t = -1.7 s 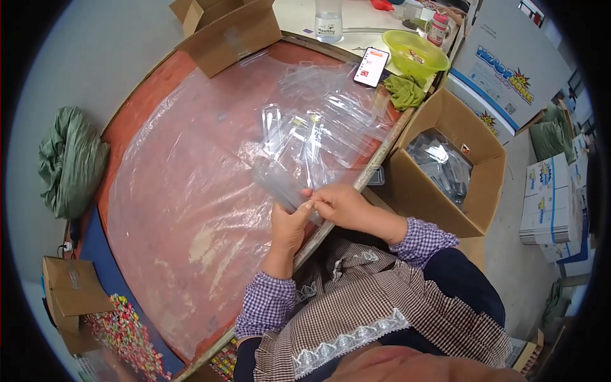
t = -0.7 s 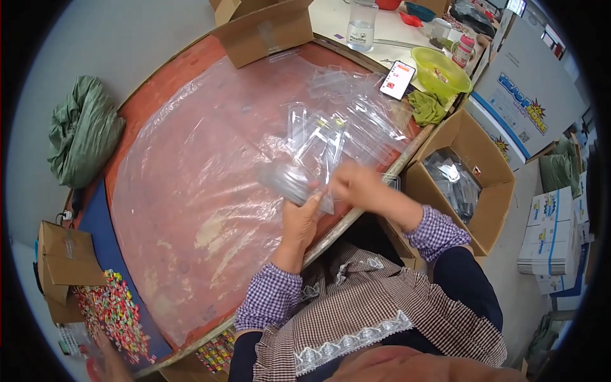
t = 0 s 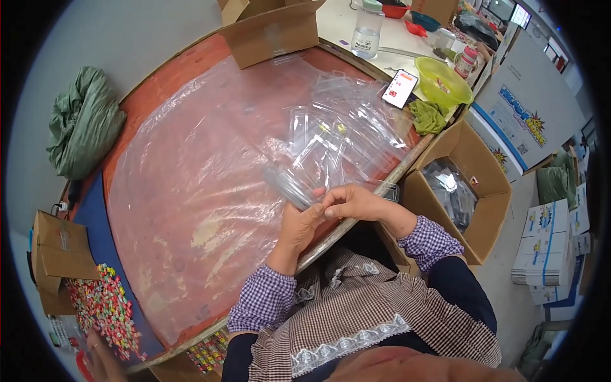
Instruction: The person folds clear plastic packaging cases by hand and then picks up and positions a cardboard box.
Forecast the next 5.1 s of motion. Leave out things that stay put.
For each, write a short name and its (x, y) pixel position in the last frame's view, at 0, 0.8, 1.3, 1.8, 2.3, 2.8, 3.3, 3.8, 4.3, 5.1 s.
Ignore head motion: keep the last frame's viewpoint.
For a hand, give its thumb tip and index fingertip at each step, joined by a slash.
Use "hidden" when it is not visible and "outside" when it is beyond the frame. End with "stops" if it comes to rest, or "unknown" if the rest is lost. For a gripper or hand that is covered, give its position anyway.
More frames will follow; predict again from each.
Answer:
stack of clear plastic cases: (291, 186) (284, 188) (278, 187) (289, 188) (283, 188) (280, 188) (284, 188) (276, 187) (278, 187) (310, 192)
single clear plastic case: (386, 191) (386, 191) (386, 191) (386, 191) (386, 191) (386, 191) (386, 191) (386, 191) (370, 188) hidden
left hand: (322, 202)/(319, 189) (315, 199)/(313, 189) (311, 194)/(304, 185) (321, 201)/(318, 189) (314, 196)/(307, 184) (313, 195)/(307, 186) (316, 198)/(314, 187) (311, 197)/(304, 187) (310, 195)/(303, 184) (339, 214)/(326, 190)
right hand: (329, 211)/(327, 211) (323, 213)/(319, 208) (359, 128)/(359, 118) (326, 210)/(324, 209) (330, 191)/(327, 185) (336, 167)/(338, 168) (321, 211)/(316, 206) (358, 128)/(358, 119) (368, 184)/(370, 173) (347, 218)/(350, 214)

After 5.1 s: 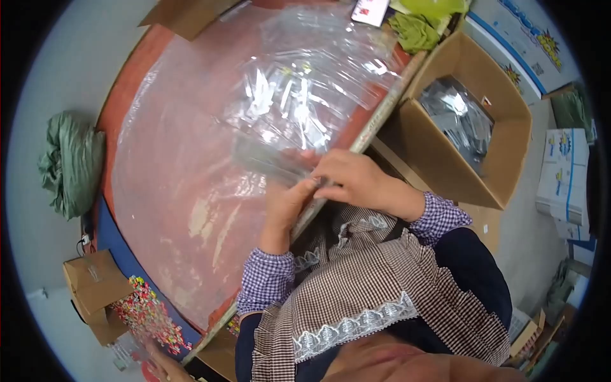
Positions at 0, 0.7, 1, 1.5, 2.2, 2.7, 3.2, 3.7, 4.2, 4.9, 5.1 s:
stack of clear plastic cases: (272, 160) (237, 164) (240, 161) (238, 159) (228, 165) (243, 150) (235, 154) (227, 162) (229, 161) (234, 158) (229, 159)
left hand: (312, 179)/(296, 150) (273, 163)/(261, 151) (272, 163)/(267, 148) (271, 161)/(260, 150) (249, 158)/(249, 150) (265, 165)/(260, 146) (258, 160)/(258, 145) (252, 162)/(248, 147) (254, 159)/(251, 150) stops
right hand: (324, 182)/(326, 176) (278, 95)/(275, 85) (288, 171)/(286, 169) (285, 34)/(285, 29) (254, 95)/(254, 87) (283, 175)/(281, 167) (275, 155)/(277, 155) (261, 175)/(256, 168) (261, 101)/(261, 96) (273, 151)/(272, 145) (277, 59)/(271, 56)

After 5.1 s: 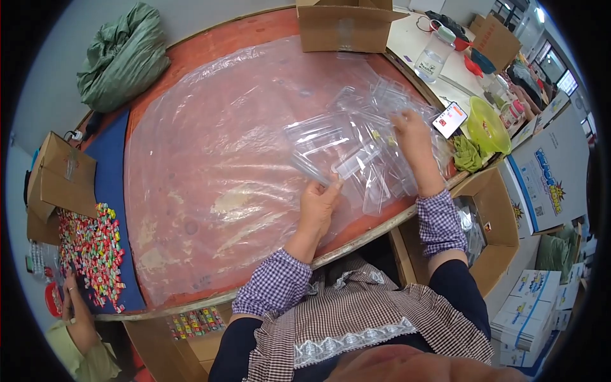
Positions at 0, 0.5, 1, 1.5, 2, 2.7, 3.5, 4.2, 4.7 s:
stack of clear plastic cases: (313, 170) (328, 174) (320, 173) (321, 174) (322, 175) (312, 171) (318, 176) (327, 170) (330, 171)
left hand: (338, 183)/(335, 175) (350, 190)/(348, 180) (344, 184)/(337, 173) (347, 189)/(340, 178) (347, 189)/(345, 177) (336, 181)/(331, 173) (339, 184)/(339, 176) (340, 183)/(341, 178) (346, 187)/(342, 179)
right hand: (398, 127)/(396, 122) (354, 199)/(351, 197) (363, 176)/(359, 166) (373, 156)/(373, 155) (352, 193)/(351, 195) (341, 188)/(343, 189) (379, 154)/(381, 144) (374, 159)/(373, 155) (349, 200)/(346, 195)

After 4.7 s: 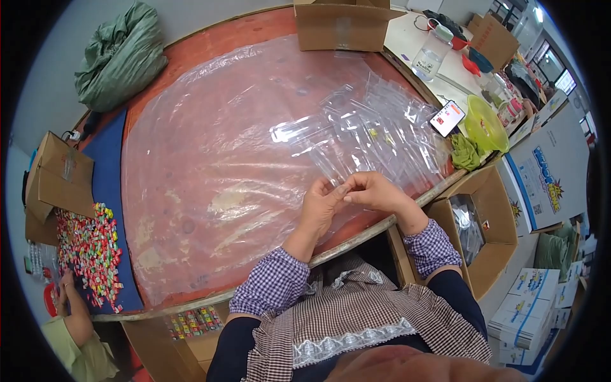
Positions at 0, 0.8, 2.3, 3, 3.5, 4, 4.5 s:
stack of clear plastic cases: (327, 169) (329, 170) hidden (335, 183) (335, 183) hidden hidden
left hand: (343, 185)/(340, 177) (346, 187)/(342, 180) (378, 233)/(383, 204) (381, 214)/(385, 201) (380, 224)/(384, 204) (384, 230)/(389, 205) (382, 233)/(388, 209)
right hand: (346, 198)/(344, 193) (347, 201)/(346, 196) (361, 264)/(365, 264) (377, 272)/(379, 271) (382, 273)/(382, 271) (430, 233)/(437, 225) (483, 208)/(481, 207)

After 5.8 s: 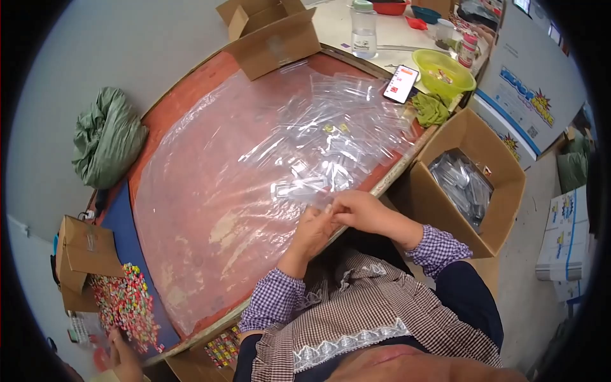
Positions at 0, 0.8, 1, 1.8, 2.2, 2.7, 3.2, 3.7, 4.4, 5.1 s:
stack of clear plastic cases: (315, 199) (305, 183) (302, 192) (308, 188) (301, 190) (298, 186) (302, 188) (310, 197) hidden hidden
stack of clear plastic cases: hidden hidden hidden hidden hidden hidden hidden hidden (451, 184) (470, 141)
left hand: (328, 204)/(335, 196) (314, 190)/(317, 186) (307, 194)/(307, 188) (315, 201)/(315, 195) (309, 195)/(306, 187) (309, 198)/(310, 192) (303, 192)/(304, 185) (313, 197)/(311, 187) (315, 182)/(300, 165) (357, 215)/(361, 205)
right hand: (337, 219)/(337, 210) (328, 184)/(331, 181) (355, 112)/(357, 107) (322, 203)/(322, 206) (359, 115)/(361, 112) (313, 204)/(313, 202) (342, 136)/(343, 128) (320, 198)/(323, 197) (454, 197)/(458, 192) (471, 149)/(469, 155)

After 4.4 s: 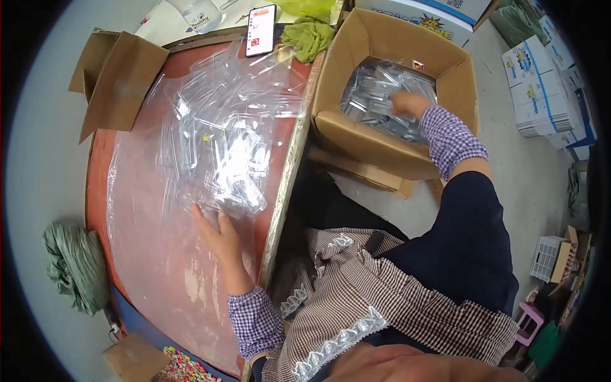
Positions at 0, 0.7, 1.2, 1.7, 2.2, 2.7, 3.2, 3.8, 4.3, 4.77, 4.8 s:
stack of clear plastic cases: (382, 98) (370, 54) (220, 242) (220, 237) (222, 236) (216, 237) (219, 232) (213, 233) (218, 239) hidden hidden
left hand: (221, 211)/(197, 204) (271, 233)/(270, 217) (220, 239)/(222, 222) (234, 244)/(227, 227) (227, 239)/(220, 227) (233, 244)/(226, 228) (230, 238)/(221, 224) (224, 237)/(219, 225) (229, 243)/(221, 227) (205, 220)/(198, 213) (201, 217)/(195, 211)
right hand: (393, 111)/(396, 103) (376, 64)/(379, 72) (247, 247)/(237, 237) (250, 240)/(252, 239) (261, 75)/(264, 72) (245, 248)/(245, 242) (235, 215)/(230, 203) (224, 110)/(223, 102) (238, 244)/(241, 240) (249, 110)/(252, 105) (262, 90)/(266, 86)

